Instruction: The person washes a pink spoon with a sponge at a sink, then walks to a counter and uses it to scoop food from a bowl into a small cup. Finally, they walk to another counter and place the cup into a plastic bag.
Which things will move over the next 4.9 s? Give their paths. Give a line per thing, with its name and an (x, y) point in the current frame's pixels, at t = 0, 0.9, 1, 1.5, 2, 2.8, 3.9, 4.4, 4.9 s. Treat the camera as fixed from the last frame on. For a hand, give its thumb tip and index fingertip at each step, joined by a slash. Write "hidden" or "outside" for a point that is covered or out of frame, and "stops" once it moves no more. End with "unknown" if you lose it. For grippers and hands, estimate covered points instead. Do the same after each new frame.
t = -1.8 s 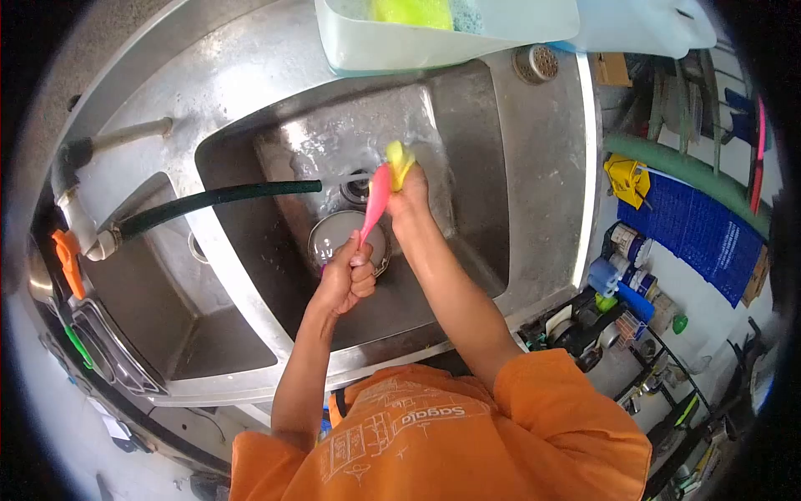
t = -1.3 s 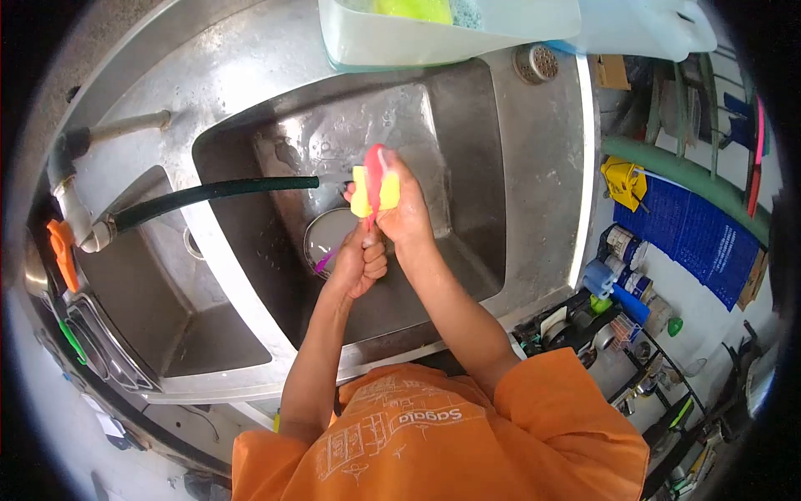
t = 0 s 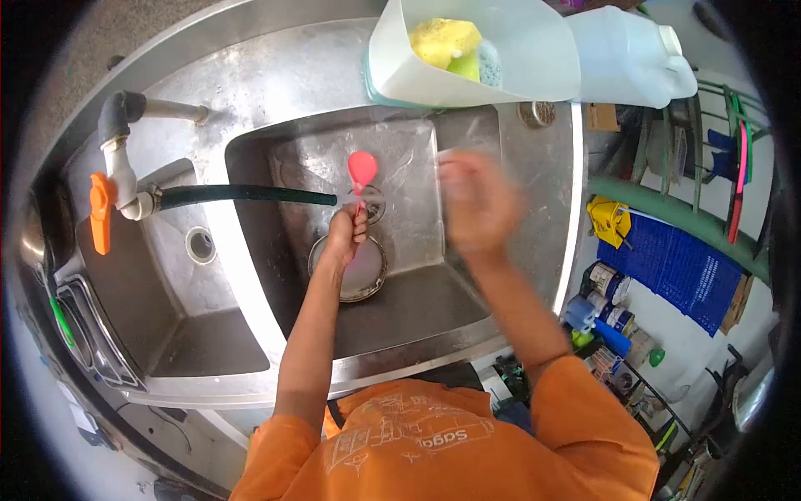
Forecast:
pink plastic rice spoon: (360, 178) (369, 185) (357, 187) (340, 178) (340, 187) (376, 205) (371, 241) (503, 292) (538, 485)
orange tap handle: (101, 212) (101, 212) (101, 212) (101, 212) (101, 212) (101, 212) (101, 212) (101, 212) (91, 233)
left hand: (358, 204)/(362, 207) (358, 179)/(356, 176) (356, 181)/(354, 181) (328, 171)/(337, 169) (328, 171)/(327, 171) (362, 194)/(359, 185) (359, 256)/(378, 258) (174, 334)/(144, 315) (99, 261)/(87, 214)
right hand: (449, 165)/(444, 153) (366, 202)/(360, 205) (361, 192)/(352, 202) (344, 182)/(348, 183) (353, 207)/(350, 194) (390, 222)/(382, 211) (385, 231)/(375, 236) (521, 309)/(523, 287) (539, 494)/(558, 479)

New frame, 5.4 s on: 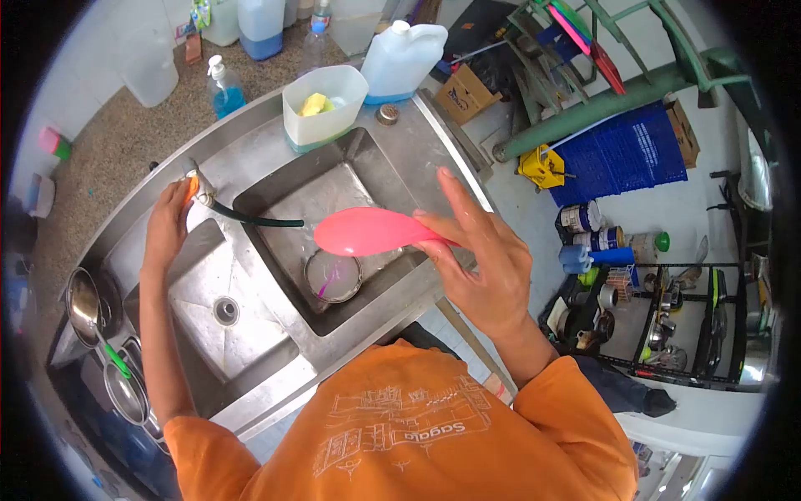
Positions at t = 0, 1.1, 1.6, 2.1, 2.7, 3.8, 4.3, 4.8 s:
pink plastic rice spoon: (382, 232) (394, 267) (455, 319) (524, 386) (549, 409) (615, 438) (626, 429) (631, 426)
left hand: (188, 203)/(189, 181) (301, 323)/(293, 295) (457, 336)/(461, 334) (508, 375)/(496, 376) (547, 414)/(542, 408) (614, 440)/(612, 438) (625, 432)/(623, 432) (630, 428)/(627, 429)
right hand: (431, 239)/(450, 173) (409, 289)/(406, 288) (459, 335)/(458, 330) (486, 462)/(490, 455) (501, 476)/(490, 475) (584, 455)/(580, 456) (603, 449)/(600, 449) (608, 452)/(606, 452)

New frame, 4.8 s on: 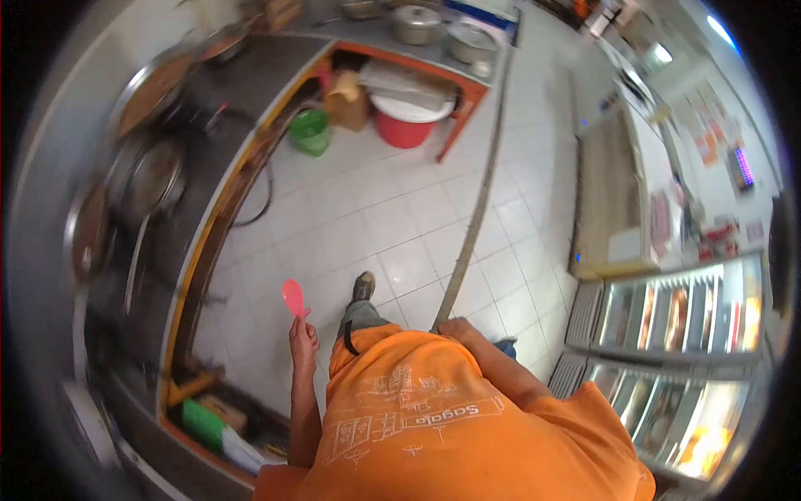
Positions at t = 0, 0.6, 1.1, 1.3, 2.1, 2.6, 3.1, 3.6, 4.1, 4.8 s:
pink plastic rice spoon: (294, 301) (583, 165) (587, 116) (571, 131) (515, 30) (513, 33) (514, 33) (512, 33) (511, 32) (492, 21)
flat steel pot lid: (472, 38) (472, 38) (472, 38) (472, 38) (464, 38) (462, 6) (455, 22) (423, 23) (412, 21) (412, 21)
left hand: (303, 313)/(314, 312) (506, 155)/(495, 147) (485, 121)/(475, 128) (496, 110)/(488, 115) (464, 34)/(464, 40) (465, 3)/(465, 8) (453, 19)/(451, 22) (421, 20)/(418, 21) (434, 2)/(432, 4) (451, 39)/(440, 46)
right hand: (442, 339)/(446, 338) (576, 165)/(569, 168) (584, 117)/(583, 120) (566, 131)/(567, 139) (519, 33)/(518, 38) (514, 34)/(514, 39) (516, 35)/(513, 38) (514, 34)/(512, 37) (513, 34)/(510, 37) (497, 23)/(495, 24)

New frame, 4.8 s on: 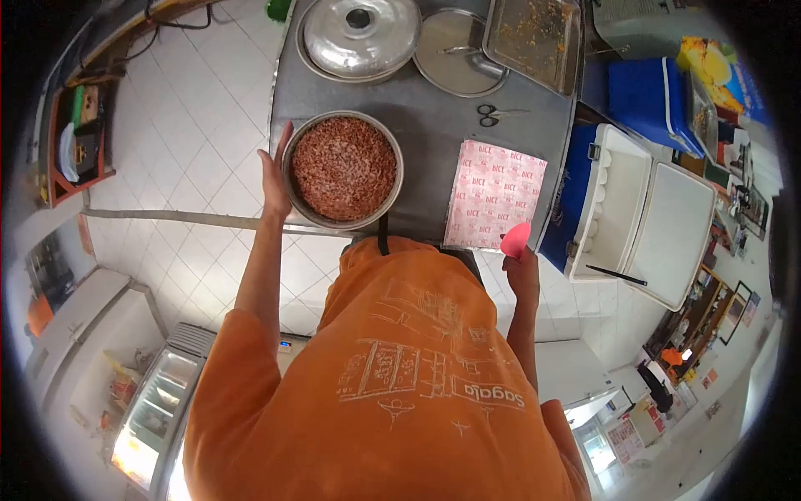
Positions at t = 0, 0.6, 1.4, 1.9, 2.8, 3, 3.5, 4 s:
pink plastic rice spoon: (516, 242) (514, 249) (432, 155) (410, 195) (415, 185) (441, 184) (428, 193) (442, 195)
metal pot of red rice: (343, 169) (377, 178) (399, 183) stops
small white cup: (296, 206) (296, 206) (296, 197) (338, 275) (314, 238) (311, 230) (326, 220) (366, 192)
left hand: (258, 152)/(290, 128) (300, 163)/(321, 136) (311, 206)/(287, 186) (315, 285)/(339, 270) (281, 219)/(310, 220) (281, 210)/(309, 211) (294, 204)/(323, 203) (353, 179)/(362, 169)
right hand: (510, 254)/(507, 249) (512, 263)/(508, 260) (454, 179)/(455, 166) (437, 205)/(436, 197) (438, 208)/(441, 195) (462, 212)/(462, 200) (429, 194)/(434, 195) (441, 204)/(444, 204)

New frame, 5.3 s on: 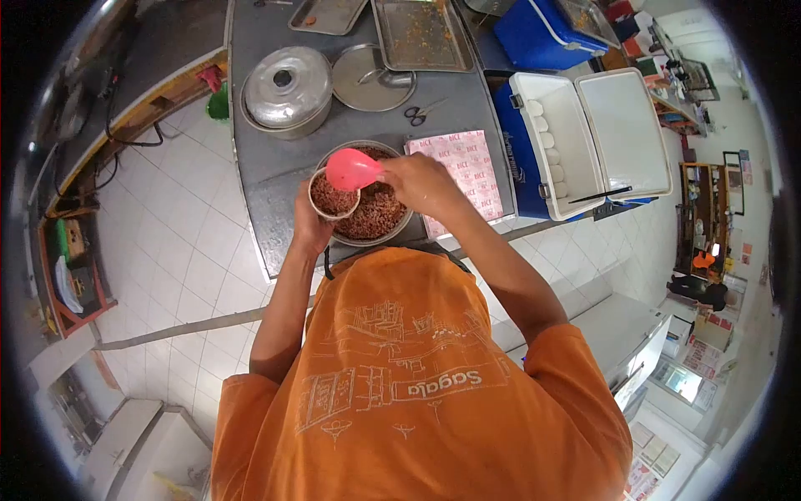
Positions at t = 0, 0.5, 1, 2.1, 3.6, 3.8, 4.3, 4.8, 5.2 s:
pink plastic rice spoon: (358, 169) (339, 198) (370, 171) hidden (404, 178) stops
small white cup: (333, 194) (329, 200) (336, 203) hidden (380, 181) stops
clear plastic bag or glove: hidden hidden hidden hidden outside outside (524, 478) (548, 394) (609, 293)
left hand: (316, 177)/(339, 171) (304, 190)/(325, 180) (315, 184)/(333, 182) (475, 368)/(481, 355) outside outside (530, 470)/(532, 464) (550, 377)/(549, 368) (599, 289)/(596, 276)
right hand: (385, 182)/(377, 178) (367, 209)/(373, 211) (396, 187)/(398, 168) (435, 431)/(425, 431) outside outside (532, 483)/(531, 482) (578, 407)/(592, 372) (678, 271)/(660, 259)

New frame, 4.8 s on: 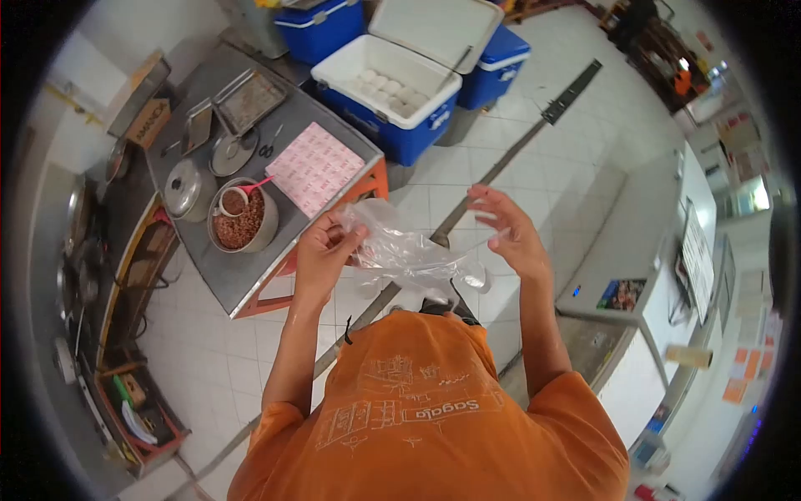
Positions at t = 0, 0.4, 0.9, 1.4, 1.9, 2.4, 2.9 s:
clear plastic bag or glove: (411, 254) (385, 107) (316, 78) (315, 87) (351, 93) (357, 72) (362, 68)
left hand: (359, 223)/(357, 217) (343, 114)/(332, 110) (303, 77)/(291, 71) (310, 100)/(310, 99) (345, 97)/(341, 99) (356, 78)/(357, 82) (357, 80)/(354, 81)
right hand: (483, 245)/(476, 191) (451, 17)/(396, 33) (329, 70)/(326, 68) (329, 80)/(344, 79) (374, 110)/(362, 84) (364, 92)/(360, 87) (358, 81)/(357, 69)

